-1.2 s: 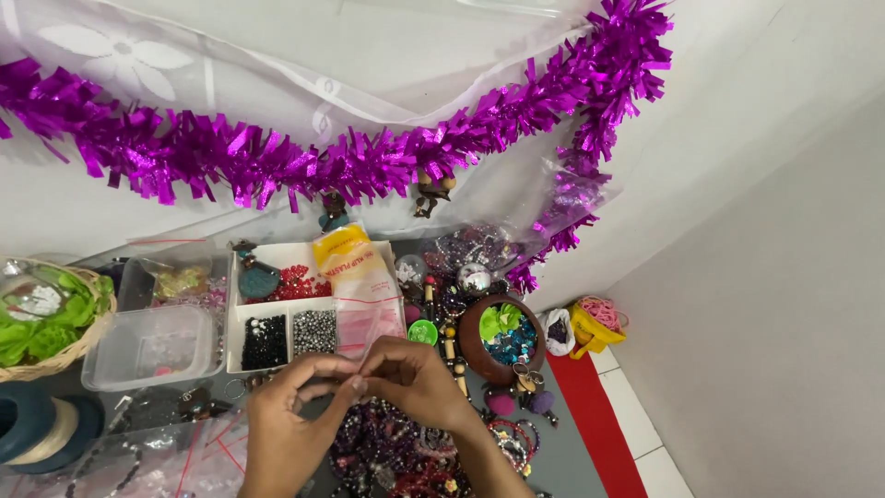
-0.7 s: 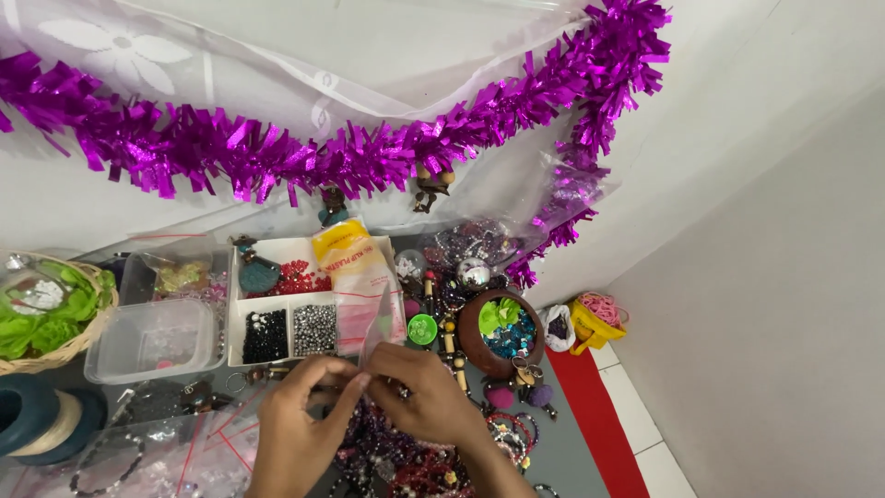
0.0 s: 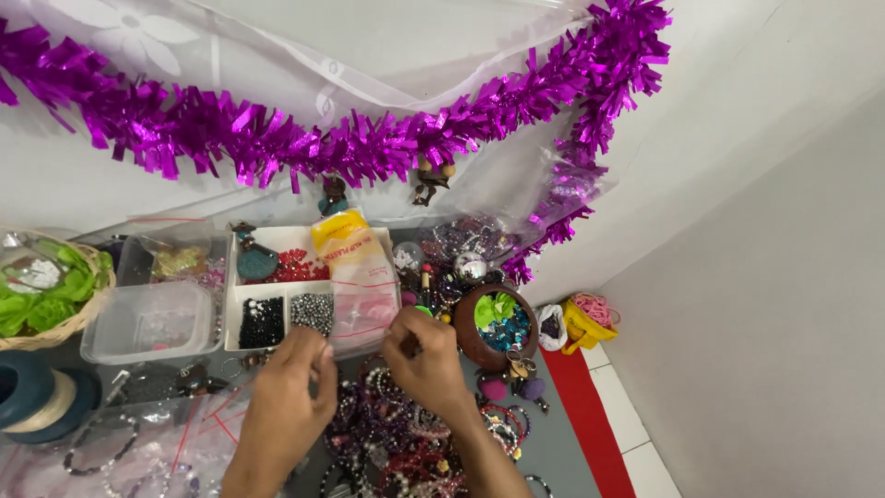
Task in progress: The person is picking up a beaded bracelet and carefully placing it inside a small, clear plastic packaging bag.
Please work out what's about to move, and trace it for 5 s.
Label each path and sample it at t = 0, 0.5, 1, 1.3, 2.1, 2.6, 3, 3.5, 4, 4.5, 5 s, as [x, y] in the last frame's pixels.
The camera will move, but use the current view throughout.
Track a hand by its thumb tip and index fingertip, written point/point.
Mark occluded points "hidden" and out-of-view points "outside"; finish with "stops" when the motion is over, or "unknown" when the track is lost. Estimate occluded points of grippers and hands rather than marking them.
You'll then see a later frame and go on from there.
small clear zip bag: [359, 346] [347, 333] [368, 342] [368, 342] [326, 355] [313, 351] [318, 352] [318, 349] [314, 350] [327, 357] [348, 357]
white pearl bead bracelet: hidden hidden hidden hidden hidden hidden [363, 456] [363, 456] [349, 428] [377, 376] [352, 380]
pile of assorted beaded bracelets: [398, 440] [398, 440] [398, 440] [398, 440] [398, 440] [408, 456] [413, 454] [404, 454] stops
left hand: [325, 355]/[323, 368] [361, 366]/[362, 364] [324, 357]/[330, 346] [364, 391]/[280, 275] [361, 383]/[329, 318] [350, 372]/[318, 312] [352, 375]/[327, 318] [352, 374]/[325, 318] [351, 381]/[311, 308] [360, 392]/[324, 314] [374, 388]/[338, 319]
right hand: [392, 334]/[403, 349] [361, 353]/[348, 333] [397, 367]/[395, 324] [394, 369]/[394, 328] [443, 447]/[416, 385] [433, 443]/[391, 408] [449, 443]/[417, 398] [410, 388]/[400, 385] [377, 400]/[376, 399] [427, 316]/[408, 304] [407, 325]/[394, 313]

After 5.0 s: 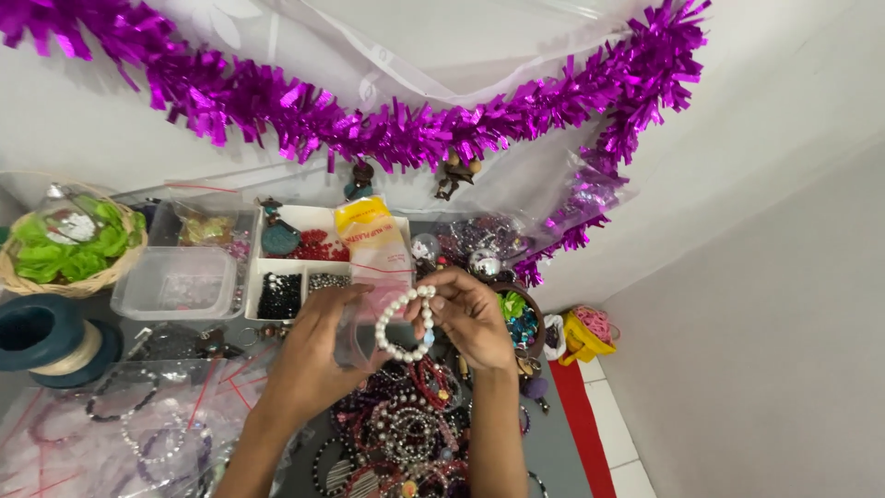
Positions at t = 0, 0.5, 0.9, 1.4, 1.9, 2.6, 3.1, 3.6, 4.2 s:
small clear zip bag: [368, 329] [376, 330] [381, 332] [378, 333] [372, 328] [390, 313] [386, 304] [379, 302] [377, 295]
white pearl bead bracelet: [405, 324] [392, 316] [383, 324] [375, 323] [370, 318] [391, 308] [382, 305] [382, 299] [374, 290]
left hand: [390, 361]/[362, 292] [390, 359]/[362, 292] [401, 357]/[373, 299] [407, 353]/[368, 295] [399, 359]/[366, 287] [385, 328]/[389, 304] [368, 325]/[374, 293] [368, 326]/[367, 293] [352, 302]/[352, 289]
right hand: [431, 301]/[420, 288] [416, 308]/[409, 289] [404, 311]/[399, 296] [388, 309]/[383, 298] [403, 308]/[400, 302] [427, 277]/[427, 265] [421, 286]/[408, 275] [402, 285]/[400, 281] [409, 281]/[416, 273]

